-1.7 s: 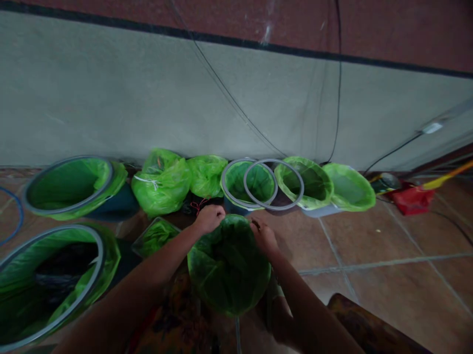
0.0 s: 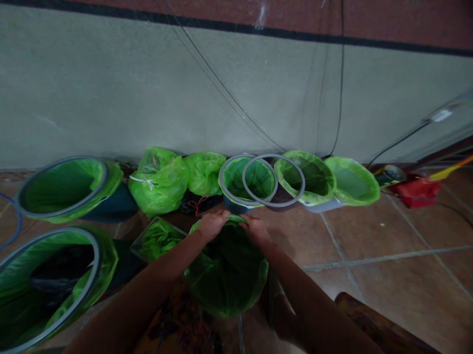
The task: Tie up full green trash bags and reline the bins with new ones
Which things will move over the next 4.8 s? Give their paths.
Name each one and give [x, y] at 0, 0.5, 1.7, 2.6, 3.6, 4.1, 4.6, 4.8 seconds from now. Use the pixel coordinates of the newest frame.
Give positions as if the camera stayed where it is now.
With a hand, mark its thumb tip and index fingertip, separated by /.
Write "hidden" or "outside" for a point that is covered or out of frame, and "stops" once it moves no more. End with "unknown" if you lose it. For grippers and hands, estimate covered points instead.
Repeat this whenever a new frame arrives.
round bin lined with a green trash bag: [227, 266] [229, 253] [228, 261] [224, 251] [224, 256] [226, 258] [227, 257] [227, 250]
left hand: [228, 220]/[227, 218] [211, 226]/[210, 202] [225, 218]/[226, 214] [210, 221]/[209, 206] [208, 219]/[212, 221] [234, 212]/[231, 213] [221, 220]/[223, 200] [209, 217]/[204, 198]
right hand: [240, 224]/[236, 218] [258, 233]/[259, 231] [249, 224]/[252, 213] unknown

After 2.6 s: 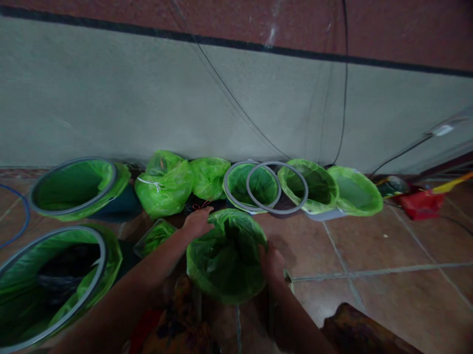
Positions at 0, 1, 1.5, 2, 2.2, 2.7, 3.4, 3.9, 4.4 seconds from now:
round bin lined with a green trash bag: [228, 256] [228, 260] [230, 262] [230, 261] [231, 254] [229, 261] [230, 263] [227, 264] [223, 264]
left hand: [215, 224]/[214, 210] [213, 222]/[217, 224] [239, 216]/[236, 218] [225, 224]/[228, 204] [214, 220]/[210, 202] [229, 208]/[227, 215] [219, 226]/[219, 207] [202, 234]/[204, 229] unknown

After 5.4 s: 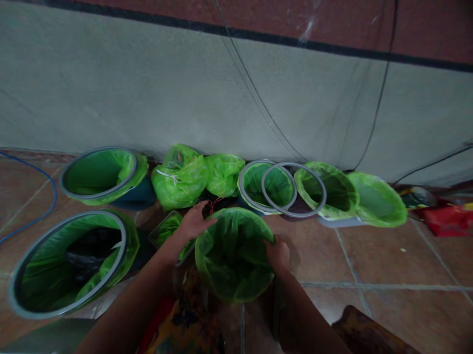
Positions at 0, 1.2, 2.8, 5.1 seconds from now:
left hand: [216, 218]/[210, 202] [219, 225]/[215, 204] [210, 239]/[207, 233] [219, 238]/[214, 222]
right hand: [266, 241]/[269, 241] [257, 230]/[262, 216] [266, 231]/[263, 223] unknown

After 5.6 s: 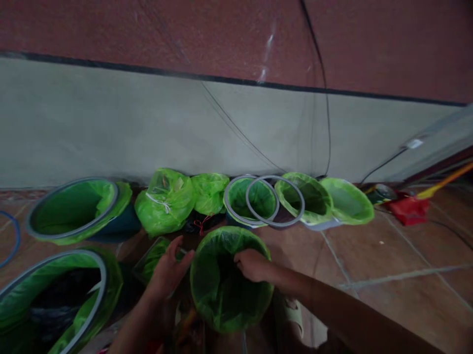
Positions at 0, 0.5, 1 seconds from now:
round bin lined with a green trash bag: [231, 278] [238, 286] [238, 286]
left hand: [191, 251]/[182, 237] [168, 334]/[173, 337] outside
right hand: [244, 264]/[240, 263] [282, 301]/[272, 291] outside/[245, 345]

